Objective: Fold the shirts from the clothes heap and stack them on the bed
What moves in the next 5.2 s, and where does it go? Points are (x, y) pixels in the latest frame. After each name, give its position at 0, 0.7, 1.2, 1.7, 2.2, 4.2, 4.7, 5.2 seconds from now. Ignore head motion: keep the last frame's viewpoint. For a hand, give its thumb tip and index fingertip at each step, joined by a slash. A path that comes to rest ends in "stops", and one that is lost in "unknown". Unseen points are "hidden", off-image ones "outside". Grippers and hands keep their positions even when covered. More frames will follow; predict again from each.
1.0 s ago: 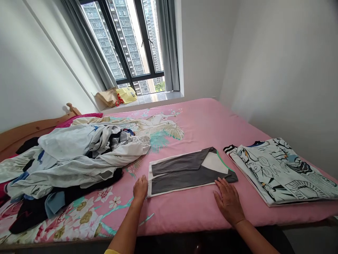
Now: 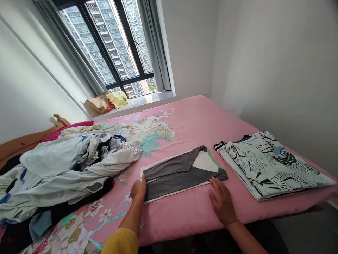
white shirt with grey sleeves, green collar and vegetable print: (181, 174) (179, 173) (179, 173) (180, 174) hidden (195, 164) (195, 164) (196, 161)
right hand: (210, 192)/(210, 180) (212, 190)/(211, 179) (212, 189)/(212, 178) (213, 189)/(213, 178) (179, 194)/(173, 184) unknown

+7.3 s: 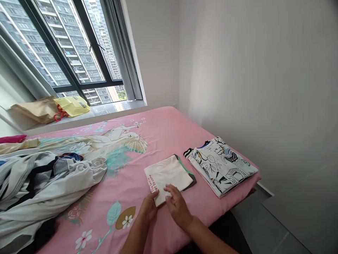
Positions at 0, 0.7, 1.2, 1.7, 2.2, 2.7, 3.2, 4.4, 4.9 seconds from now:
white shirt with grey sleeves, green collar and vegetable print: (169, 178) (148, 178) (166, 206) (163, 207) (168, 213) (167, 219) (155, 184) (161, 202) (160, 201)
left hand: (159, 190)/(163, 188) (151, 185)/(157, 176) outside (160, 233)/(162, 234) (171, 248)/(169, 240) (159, 238)/(157, 220) (143, 201)/(143, 181) (138, 186)/(134, 183) (150, 207)/(150, 207)
right hand: (167, 197)/(164, 189) (149, 173)/(139, 173) (191, 190)/(178, 194) (184, 193)/(183, 194) (187, 201)/(187, 199) (190, 218)/(182, 208) (178, 186)/(170, 172) (168, 170)/(170, 167) (175, 193)/(177, 192)

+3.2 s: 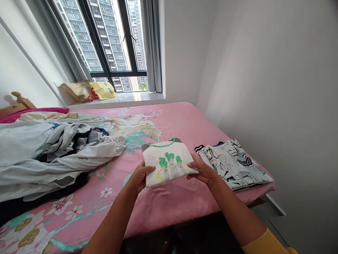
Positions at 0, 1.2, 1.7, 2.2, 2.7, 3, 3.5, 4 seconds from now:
white shirt with grey sleeves, green collar and vegetable print: (168, 162) (168, 181) (168, 180) (194, 195) (242, 152) (237, 158) stops
left hand: (157, 171)/(157, 157) (150, 164)/(147, 161) (159, 181)/(158, 181) (183, 193)/(183, 185) (235, 160)/(228, 156) (233, 165)/(225, 161) (238, 169)/(229, 165) (241, 175)/(230, 174)
right hand: (188, 167)/(182, 156) (178, 157)/(180, 156) (181, 176)/(184, 177) (211, 183)/(202, 180) (260, 152)/(254, 148) (255, 159)/(251, 156) (254, 160)/(251, 156) (243, 157)/(244, 149)

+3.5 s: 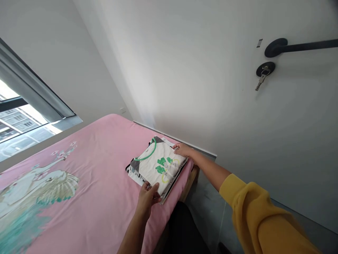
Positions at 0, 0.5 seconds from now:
left hand: (159, 182)/(154, 180) (162, 188)/(157, 191)
right hand: (174, 153)/(172, 149) (160, 164)/(160, 153)

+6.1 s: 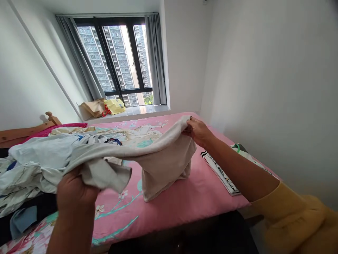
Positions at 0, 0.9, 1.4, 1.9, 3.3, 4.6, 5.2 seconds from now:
light grey long-sleeved shirt: (156, 155) (171, 179) (174, 191) (173, 192) (159, 187) (167, 195) (161, 196)
right hand: (184, 122)/(183, 121) (199, 175)/(199, 179) (207, 183)/(206, 185) (208, 183)/(206, 183) (199, 188)/(195, 188) (216, 213)/(218, 210) (207, 226)/(203, 216)

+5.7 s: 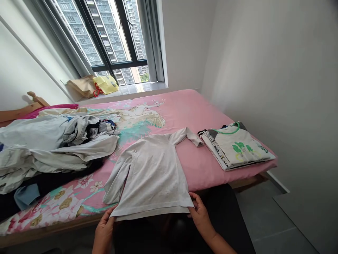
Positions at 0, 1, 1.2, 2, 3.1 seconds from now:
light grey long-sleeved shirt: (153, 174) (152, 171) (152, 171) (161, 176) (152, 188)
left hand: (118, 213)/(117, 205) (127, 211)/(123, 215) (124, 211)/(121, 215) (136, 218)/(132, 210) (96, 227)/(100, 218)
right hand: (188, 204)/(187, 194) (184, 201)/(178, 191) (186, 201)/(180, 188) (208, 199)/(206, 193) (201, 224)/(196, 222)

